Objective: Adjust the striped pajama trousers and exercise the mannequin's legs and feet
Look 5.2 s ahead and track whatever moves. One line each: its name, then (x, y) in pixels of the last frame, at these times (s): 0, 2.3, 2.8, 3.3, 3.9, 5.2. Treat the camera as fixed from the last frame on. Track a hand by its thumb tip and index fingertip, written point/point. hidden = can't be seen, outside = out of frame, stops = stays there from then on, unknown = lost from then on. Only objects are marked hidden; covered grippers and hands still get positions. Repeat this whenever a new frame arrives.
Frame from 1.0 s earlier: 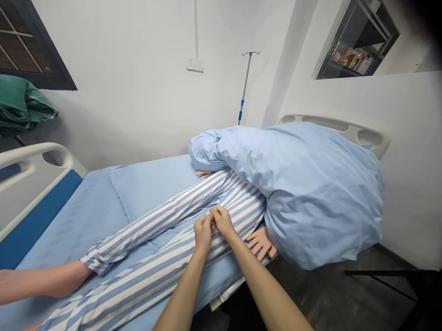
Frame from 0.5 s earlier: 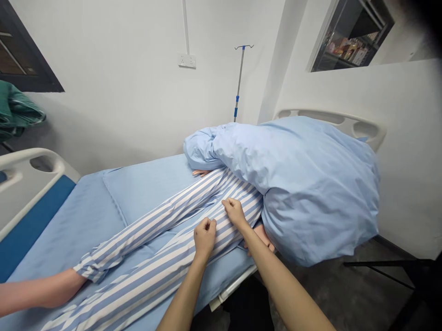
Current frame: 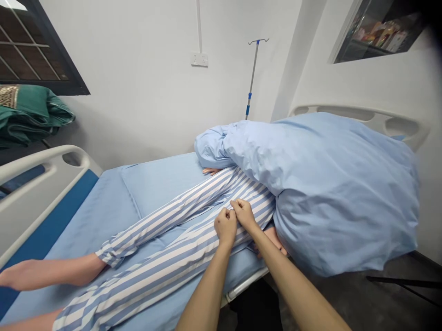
blue and white striped pajama trousers: (204, 237) (194, 243) (206, 237) (208, 235) (194, 239) (192, 239)
mannequin's right leg and foot: (45, 273) (45, 273) (45, 273) (45, 273) (45, 273) (64, 267)
left hand: (232, 211)/(232, 220) (26, 291)/(40, 279) unknown
right hand: (232, 201)/(240, 209) (236, 200)/(242, 205) (237, 201)/(242, 205) (236, 202)/(241, 206) (233, 205)/(239, 208) (78, 277)/(80, 259)

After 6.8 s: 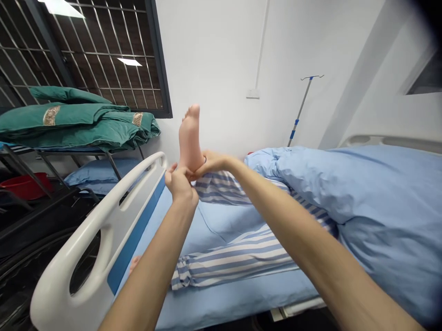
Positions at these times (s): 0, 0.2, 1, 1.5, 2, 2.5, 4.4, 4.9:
mannequin's right leg and foot: (191, 145) (218, 111) (167, 205) (168, 234) (165, 224) (219, 113) (199, 136) (177, 175)
left hand: (190, 173)/(177, 163) (211, 147)/(197, 137) (172, 224)/(166, 216) (176, 240)/(174, 234) (178, 239)/(177, 232) (220, 172)/(217, 151) unknown
right hand: (195, 178)/(191, 168) (216, 154)/(210, 145) (175, 224)/(177, 213) (176, 248)/(178, 234) (176, 240)/(178, 226) (215, 148)/(212, 146) (207, 165)/(205, 162) (186, 195)/(186, 188)

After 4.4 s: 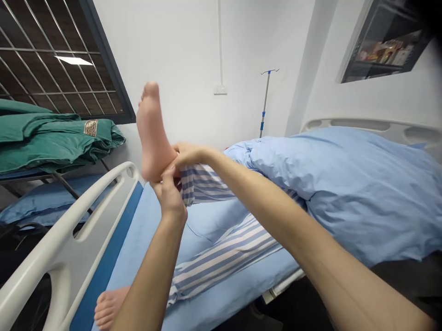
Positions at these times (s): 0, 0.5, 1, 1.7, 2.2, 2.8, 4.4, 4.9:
mannequin's right leg and foot: (155, 140) (138, 188) (140, 251) (142, 258) stops
mannequin's left leg and foot: (110, 308) (110, 308) (110, 308) (125, 305) (102, 242) (96, 228) (95, 202) (123, 309)
right hand: (169, 171)/(169, 167) (154, 207)/(154, 200) (161, 260)/(159, 247) (165, 306)/(161, 279) (155, 269)/(158, 240) (157, 250)/(157, 232) (157, 248)/(162, 219) (167, 307)/(168, 279)

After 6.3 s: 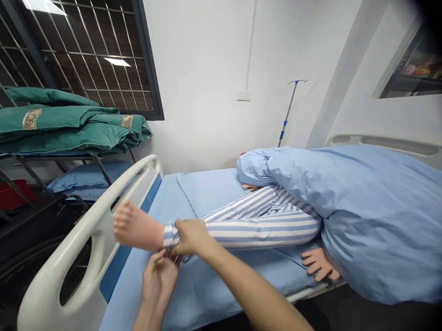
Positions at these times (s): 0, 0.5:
mannequin's left leg and foot: (139, 229) (146, 273)
left hand: (166, 251)/(166, 243) (174, 280)/(173, 278)
right hand: (171, 254)/(178, 231) (178, 280)/(179, 262)

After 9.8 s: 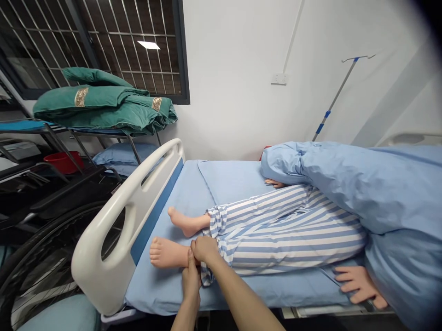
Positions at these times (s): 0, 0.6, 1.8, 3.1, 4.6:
mannequin's left leg and foot: (170, 254) (180, 257) (180, 257) (180, 257) (176, 260)
left hand: (196, 252)/(202, 262) (177, 227)/(177, 220) (173, 213)/(172, 213) (173, 214)/(171, 215) (160, 242)/(155, 235)
right hand: (194, 241)/(198, 245) (191, 234)/(193, 218) (198, 237)/(194, 218) (197, 238)/(194, 220) (190, 241)/(191, 226)

